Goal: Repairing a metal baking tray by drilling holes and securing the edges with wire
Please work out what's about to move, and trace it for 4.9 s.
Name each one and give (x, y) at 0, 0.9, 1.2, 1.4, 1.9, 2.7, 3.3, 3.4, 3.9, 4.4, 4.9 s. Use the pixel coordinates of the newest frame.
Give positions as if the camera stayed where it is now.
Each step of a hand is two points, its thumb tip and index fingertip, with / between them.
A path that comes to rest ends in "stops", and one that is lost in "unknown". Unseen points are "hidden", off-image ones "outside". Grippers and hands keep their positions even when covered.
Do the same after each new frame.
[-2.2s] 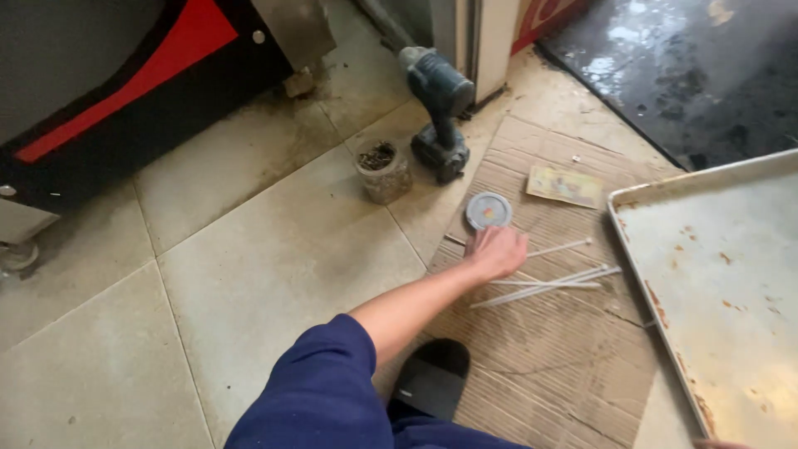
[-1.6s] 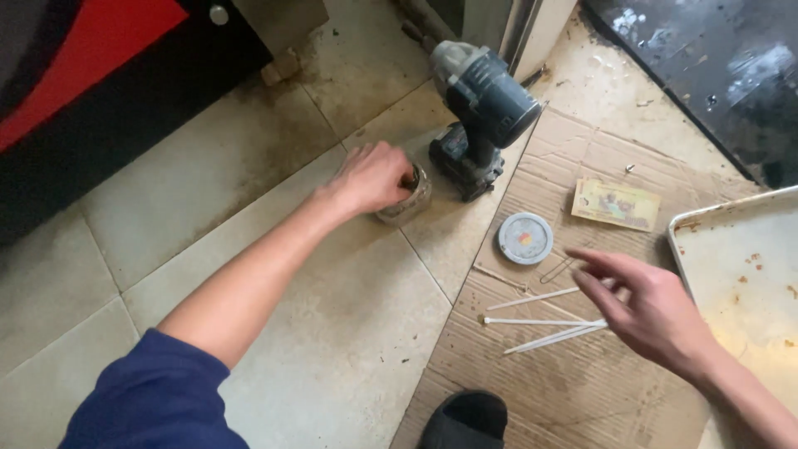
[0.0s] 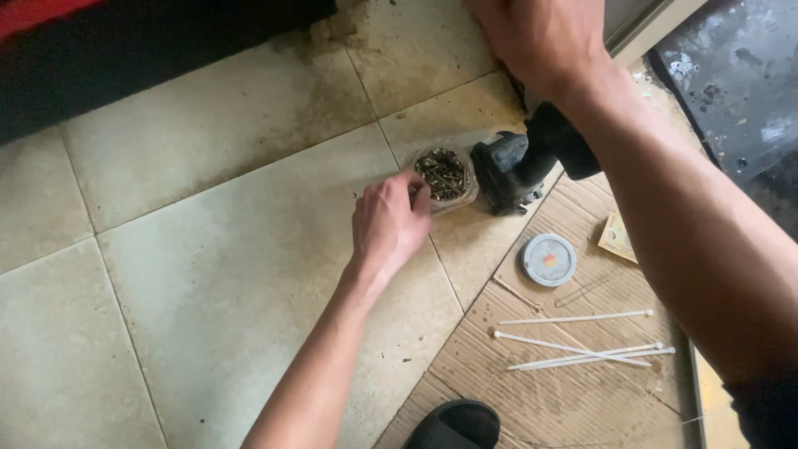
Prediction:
blue cordless impact driver: (536, 150) (592, 166) outside outside outside outside outside outside outside (777, 426) (755, 378)
left hand: (425, 198)/(431, 197) (462, 138)/(468, 135) (685, 236)/(686, 236) outside/(794, 352) outside outside/(793, 328) outside outside outside outside/(777, 341) (744, 284)/(748, 262)

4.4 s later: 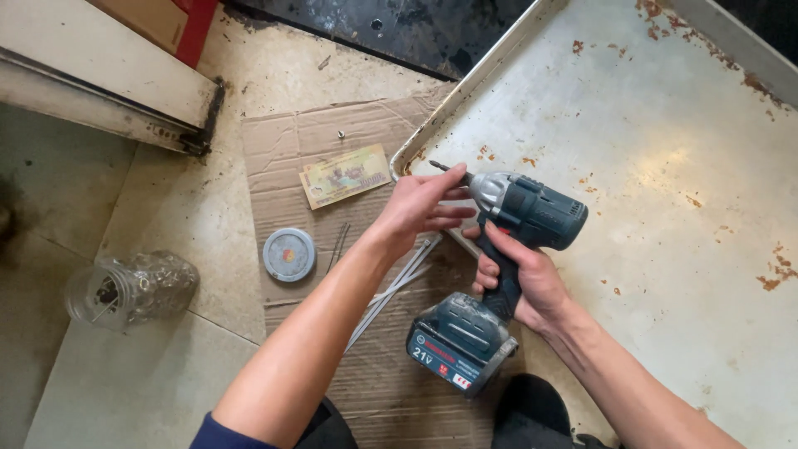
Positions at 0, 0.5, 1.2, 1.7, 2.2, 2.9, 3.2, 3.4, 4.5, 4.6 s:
blue cordless impact driver: (503, 259) (491, 217) stops
left hand: (464, 164)/(464, 180) (437, 139)/(427, 117) (441, 134)/(423, 118) (442, 131)/(423, 120) (442, 135)/(423, 121) (432, 144)/(429, 126) (430, 142)/(431, 126) stops
right hand: (488, 223)/(464, 230) (484, 174)/(461, 188) (483, 173)/(457, 185) (485, 175)/(459, 187) (483, 175)/(456, 186) (470, 177)/(454, 185) (474, 178)/(457, 185) (468, 183)/(457, 185) (476, 177)/(463, 182) (474, 177)/(460, 183)

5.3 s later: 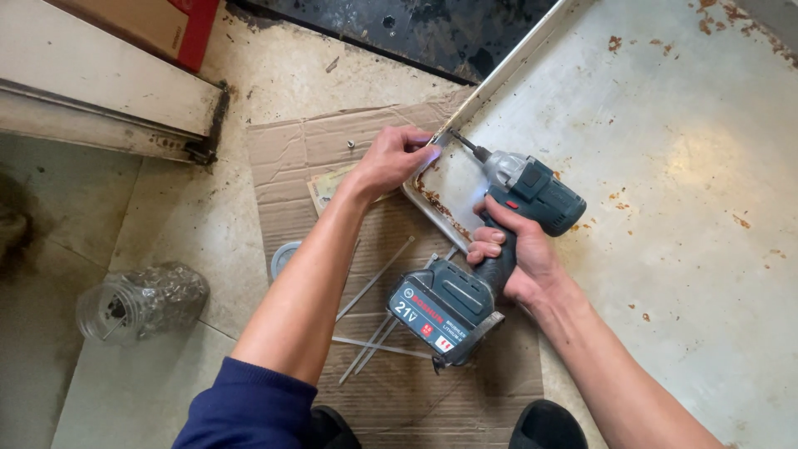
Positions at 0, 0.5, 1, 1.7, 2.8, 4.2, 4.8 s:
blue cordless impact driver: (501, 239) (507, 241) (515, 252) (526, 267) (540, 324) (545, 332) outside
rusty metal baking tray: (661, 200) (661, 200) (661, 200) (661, 200) (661, 200) (661, 200) (743, 257)
left hand: (433, 154)/(440, 139) (434, 154)/(441, 140) (440, 156)/(442, 135) (432, 142)/(437, 139) (92, 337)/(103, 322) (110, 314)/(118, 307) (596, 358)/(574, 367)
right hand: (489, 198)/(477, 209) (497, 200)/(478, 209) (510, 208)/(485, 211) (524, 220)/(499, 221) (532, 273)/(512, 279) (545, 286)/(521, 295) outside

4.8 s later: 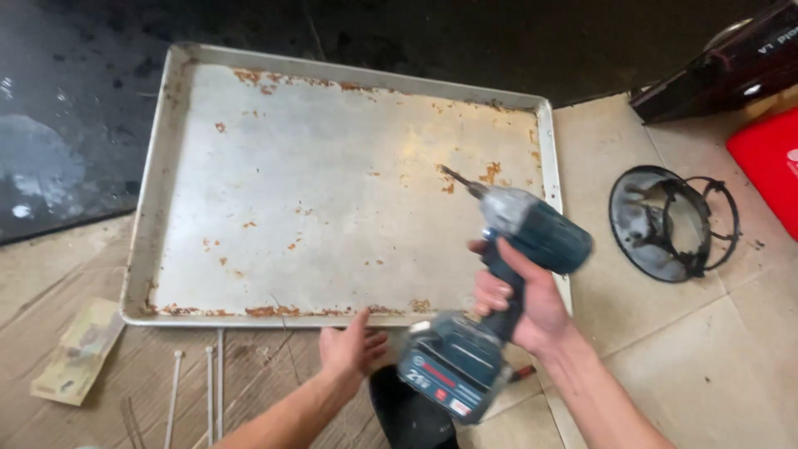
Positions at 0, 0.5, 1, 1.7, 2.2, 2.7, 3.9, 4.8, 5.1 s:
blue cordless impact driver: (505, 287) (683, 356) (643, 332) (587, 298) (560, 304) (489, 281) (281, 168) (278, 165) (278, 142)
rusty metal baking tray: (349, 193) (416, 163) (377, 139) (358, 108) (356, 174) (381, 198) (367, 191) stops
left hand: (364, 312)/(367, 331) (358, 232)/(357, 240) (223, 32)/(227, 17) (319, 247)/(264, 231) (253, 299)/(211, 251) (235, 283)/(218, 257) (183, 153)/(171, 146) stops
right hand: (500, 246)/(475, 252) (692, 317)/(649, 307) unknown

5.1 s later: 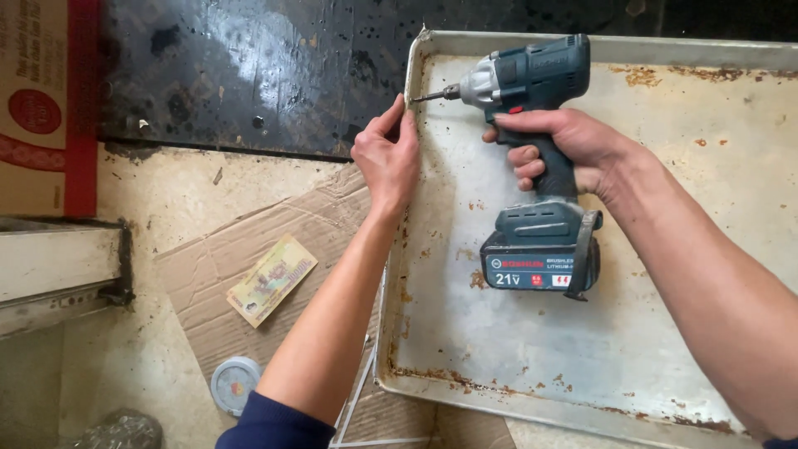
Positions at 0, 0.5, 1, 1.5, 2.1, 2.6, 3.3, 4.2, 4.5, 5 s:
blue cordless impact driver: (539, 143) (536, 152) (533, 161) (538, 162) (560, 212) (542, 391) (501, 420) (496, 425) (498, 420) (503, 421)
left hand: (411, 114)/(398, 93) (413, 127)/(403, 96) (414, 126)/(403, 98) (413, 126)/(406, 99) (396, 108)/(384, 87) (386, 317)/(392, 296) (383, 353)/(376, 328) (389, 349)/(388, 333) (385, 350)/(384, 334) (381, 351)/(381, 336)
right hand: (496, 119)/(487, 136) (490, 120)/(481, 143) (492, 129)/(487, 148) (502, 126)/(497, 146) (541, 169)/(513, 187) (515, 353)/(483, 373) (474, 379)/(450, 394) (469, 384)/(448, 397) (467, 380)/(455, 398) (471, 379)/(458, 399)

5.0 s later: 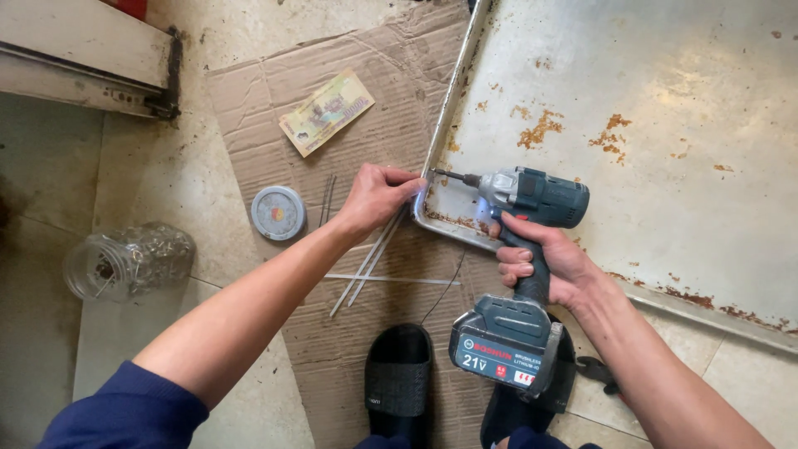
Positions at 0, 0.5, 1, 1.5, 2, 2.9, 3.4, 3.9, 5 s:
blue cordless impact driver: (524, 259) (541, 260) (607, 242) (468, 197) (377, 67) (370, 88) stops
small metal screw: hidden hidden hidden hidden hidden (368, 221) (424, 234) (455, 179) hidden
left hand: (425, 184)/(424, 175) (432, 183)/(439, 166) (463, 173)/(445, 179) (90, 243)/(98, 234) (79, 278)/(90, 260) (365, 204)/(361, 195) (420, 232)/(416, 225) (424, 218)/(418, 213) (419, 188)/(418, 180)
right hand: (507, 214)/(491, 231) (533, 218)/(505, 228) (603, 206)/(570, 213) (435, 184)/(411, 174) (331, 69)/(345, 73) (387, 223)/(389, 201) (427, 237)/(423, 235) (468, 184)/(467, 180) (440, 168)/(434, 152)

